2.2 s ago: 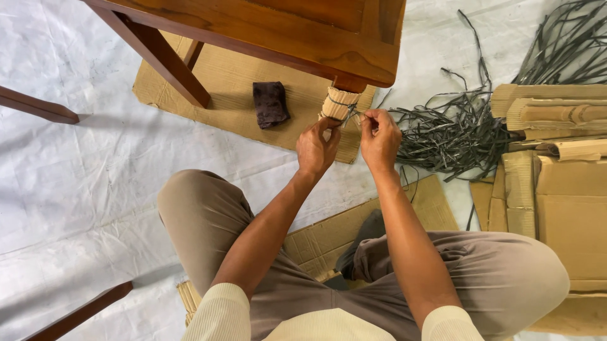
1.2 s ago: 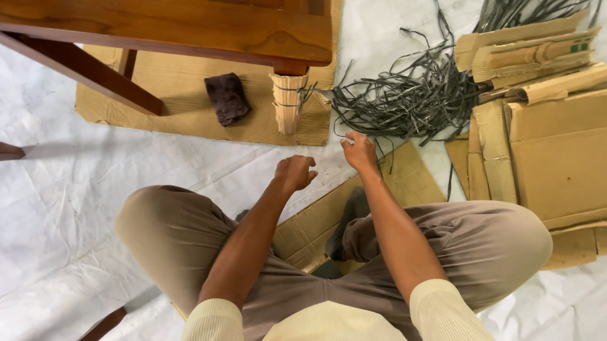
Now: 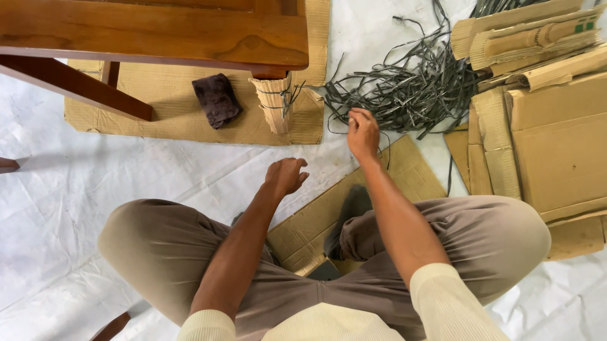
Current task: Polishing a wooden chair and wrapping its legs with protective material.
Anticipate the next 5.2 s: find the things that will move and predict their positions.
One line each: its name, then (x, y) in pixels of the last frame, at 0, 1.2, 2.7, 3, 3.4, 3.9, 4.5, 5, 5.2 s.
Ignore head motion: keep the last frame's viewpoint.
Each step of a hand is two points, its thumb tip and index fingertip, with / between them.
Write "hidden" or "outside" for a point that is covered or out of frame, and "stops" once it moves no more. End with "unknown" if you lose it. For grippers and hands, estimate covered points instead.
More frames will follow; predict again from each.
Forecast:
black plastic tying strip: hidden (292, 155) hidden (256, 126) (249, 113) (262, 139) (263, 138) (266, 148) (269, 148)
left hand: (306, 176)/(304, 166) (280, 144)/(285, 150) (261, 121)/(258, 107) (240, 120)/(240, 121) (236, 125)/(241, 129) (252, 139)/(254, 141) (264, 137)/(267, 143) (266, 141)/(269, 148) (270, 141)/(271, 147)
right hand: (351, 119)/(350, 115) (303, 164)/(307, 163) (302, 86)/(306, 77) (302, 105)/(302, 86) (296, 113)/(297, 117) (276, 130)/(274, 134) (267, 144)/(271, 143) (270, 157)/(272, 157) (275, 156)/(279, 151)

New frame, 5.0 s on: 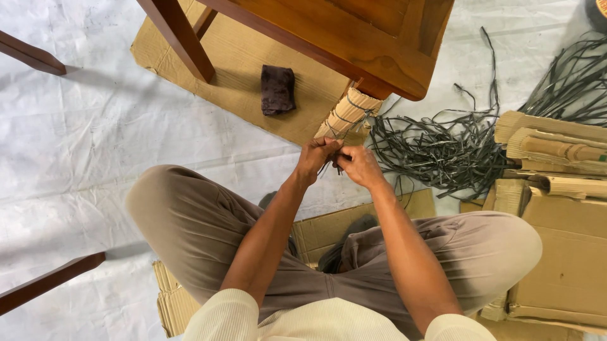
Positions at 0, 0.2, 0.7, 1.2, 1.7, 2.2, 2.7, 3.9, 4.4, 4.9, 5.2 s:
black plastic tying strip: (337, 148) (338, 149) (336, 143) (335, 140) (338, 141) (335, 133) (335, 128) (337, 127) stops
left hand: (339, 141)/(338, 149) (340, 143)/(339, 148) (340, 147)/(341, 151) (334, 148)/(335, 145) (343, 153)/(342, 155) (332, 135)/(328, 135) (325, 132)/(330, 133) (336, 138)/(325, 141) (331, 136)/(322, 142) (332, 136)/(323, 143) (333, 138)/(327, 141)
right hand: (337, 157)/(337, 158) (343, 159)/(345, 155) (336, 136)/(339, 135) (340, 137)/(343, 140) (345, 139)/(346, 135) (342, 141)/(341, 135) (339, 134)/(345, 136) (348, 127)/(350, 129) (355, 121)/(355, 122) (356, 121)/(356, 126) (361, 120)/(356, 127)

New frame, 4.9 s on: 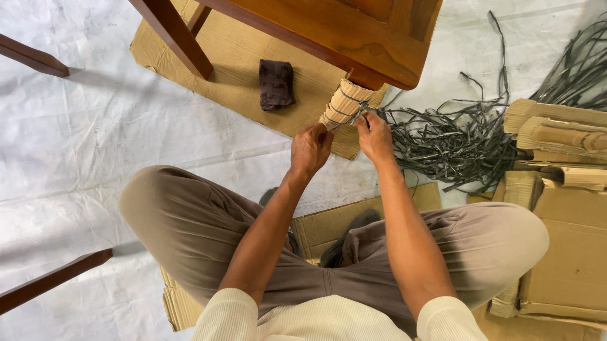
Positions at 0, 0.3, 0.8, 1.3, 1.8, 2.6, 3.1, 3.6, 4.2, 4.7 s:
left hand: (332, 131)/(323, 138) (333, 133)/(327, 136) (343, 138)/(338, 139) (329, 128)/(326, 129) (342, 139)/(338, 139) (338, 123)/(335, 125) (333, 121)/(330, 124) stops
right hand: (356, 116)/(356, 121) (361, 115)/(356, 121) (359, 113)/(360, 121) (359, 116)/(361, 119) (350, 120)/(344, 125) (343, 128)/(342, 122) (342, 127)/(343, 125) (341, 125)/(338, 123) stops

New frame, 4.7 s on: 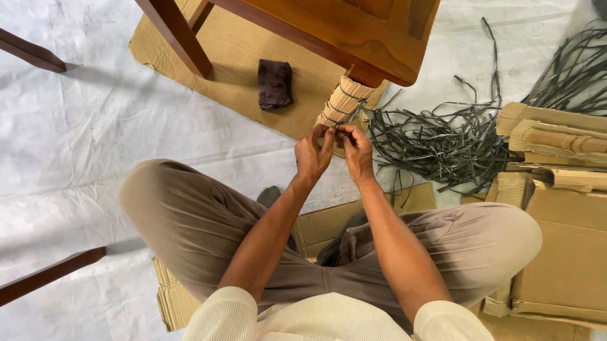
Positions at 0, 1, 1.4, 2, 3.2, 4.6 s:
right hand: (340, 134)/(337, 129) (339, 134)/(336, 129) (340, 133)/(338, 131) (340, 134)/(338, 129) (344, 128)/(337, 133) (359, 129)/(355, 129)

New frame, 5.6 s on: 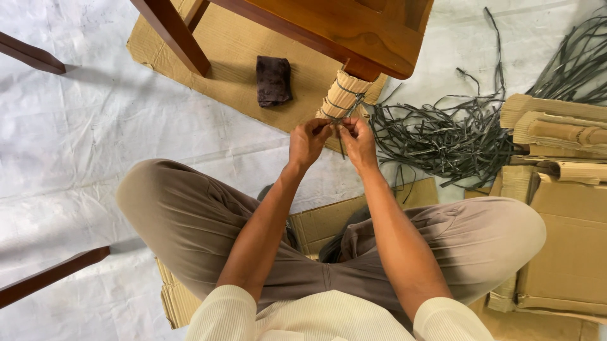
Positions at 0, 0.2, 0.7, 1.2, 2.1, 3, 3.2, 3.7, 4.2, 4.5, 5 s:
right hand: (339, 126)/(341, 122) (341, 126)/(337, 125) (345, 123)/(351, 119) (341, 120)/(342, 119) (340, 119)/(337, 123) (353, 119)/(351, 123) (348, 123)/(345, 124) (342, 129)/(337, 122) stops

